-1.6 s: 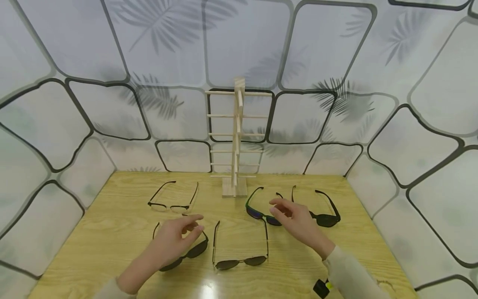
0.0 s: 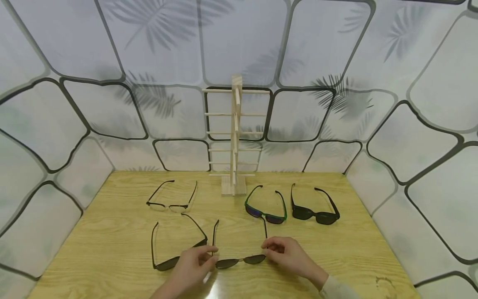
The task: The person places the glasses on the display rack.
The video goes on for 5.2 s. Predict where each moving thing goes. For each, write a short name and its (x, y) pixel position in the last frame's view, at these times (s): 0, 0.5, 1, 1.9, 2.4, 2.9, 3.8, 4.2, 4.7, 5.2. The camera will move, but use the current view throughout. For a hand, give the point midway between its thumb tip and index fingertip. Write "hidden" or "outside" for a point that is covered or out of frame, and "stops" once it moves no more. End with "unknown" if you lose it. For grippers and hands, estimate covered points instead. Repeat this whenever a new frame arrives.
metal-frame aviator sunglasses: (240, 260) (240, 262) (239, 262) (236, 242) (239, 219) (237, 202) (235, 187) (236, 184) stops
left hand: (220, 255) (219, 257) (216, 255) (214, 231) (215, 212) (213, 198) (212, 182) (213, 178) stops
right hand: (262, 249) (262, 254) (261, 253) (260, 234) (261, 211) (260, 194) (259, 179) stops

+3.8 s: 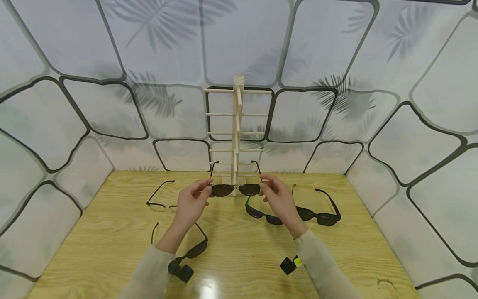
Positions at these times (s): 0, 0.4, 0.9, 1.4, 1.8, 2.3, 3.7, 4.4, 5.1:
left hand: (213, 183) (213, 179) (213, 177) (214, 177) (215, 176) (215, 176) (211, 176) (182, 199) (151, 227)
right hand: (260, 180) (260, 177) (258, 177) (258, 177) (257, 177) (257, 177) (260, 179) (248, 197) (222, 215)

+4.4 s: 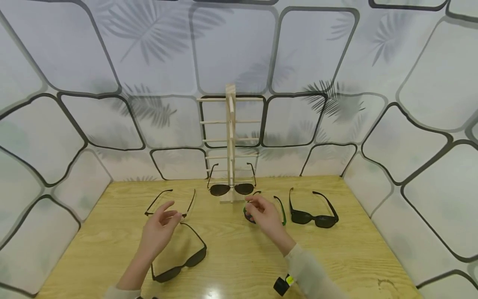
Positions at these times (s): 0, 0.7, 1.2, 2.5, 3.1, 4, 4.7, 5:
black rounded sunglasses: (182, 267) (182, 267) (182, 267) (183, 266) (180, 258) (191, 230) (206, 211) (212, 207)
left hand: (179, 207) (149, 235) (150, 248) (152, 256) (150, 246) (163, 221) (180, 202) (187, 198)
right hand: (245, 202) (220, 220) (210, 230) (200, 241) (200, 236) (214, 210) (230, 194) (237, 190)

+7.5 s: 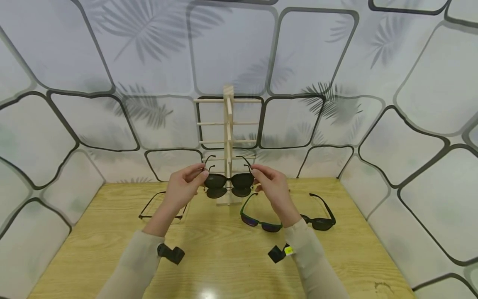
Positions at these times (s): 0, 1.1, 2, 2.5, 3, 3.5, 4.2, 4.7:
left hand: (206, 168) (208, 168) (205, 166) (194, 176) (172, 190) (149, 201) (136, 209) (141, 211)
right hand: (252, 168) (251, 166) (252, 165) (255, 174) (233, 195) (211, 205) (191, 215) (185, 218)

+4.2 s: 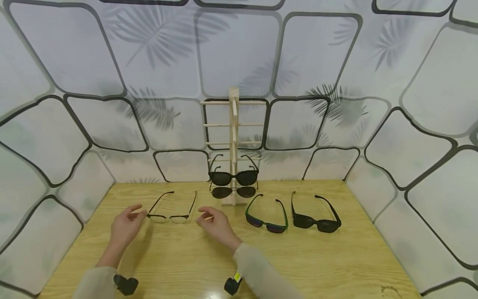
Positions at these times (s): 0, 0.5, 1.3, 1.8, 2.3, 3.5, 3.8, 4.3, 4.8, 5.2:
clear-lens eyeglasses: (168, 218) (168, 218) (168, 218) (169, 218) (169, 218) (168, 210) (173, 205) (184, 195) (193, 189) (201, 184)
left hand: (144, 207) (149, 210) (153, 211) (154, 212) (153, 213) (148, 205) (150, 199) (160, 189) (169, 182) (178, 177)
right hand: (197, 215) (191, 217) (187, 219) (187, 218) (187, 214) (191, 197) (197, 192) (210, 182) (221, 176) (229, 172)

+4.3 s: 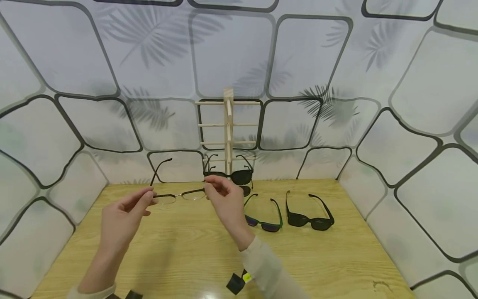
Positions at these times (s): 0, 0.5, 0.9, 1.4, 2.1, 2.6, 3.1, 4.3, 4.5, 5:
clear-lens eyeglasses: (178, 196) (188, 190) (196, 185) (215, 177) (222, 170) (224, 165) (228, 160) stops
left hand: (155, 190) (164, 183) (172, 178) (188, 171) (198, 164) (199, 160) (205, 154) stops
right hand: (204, 182) (215, 177) (223, 173) (238, 167) (247, 160) (248, 157) (252, 155) stops

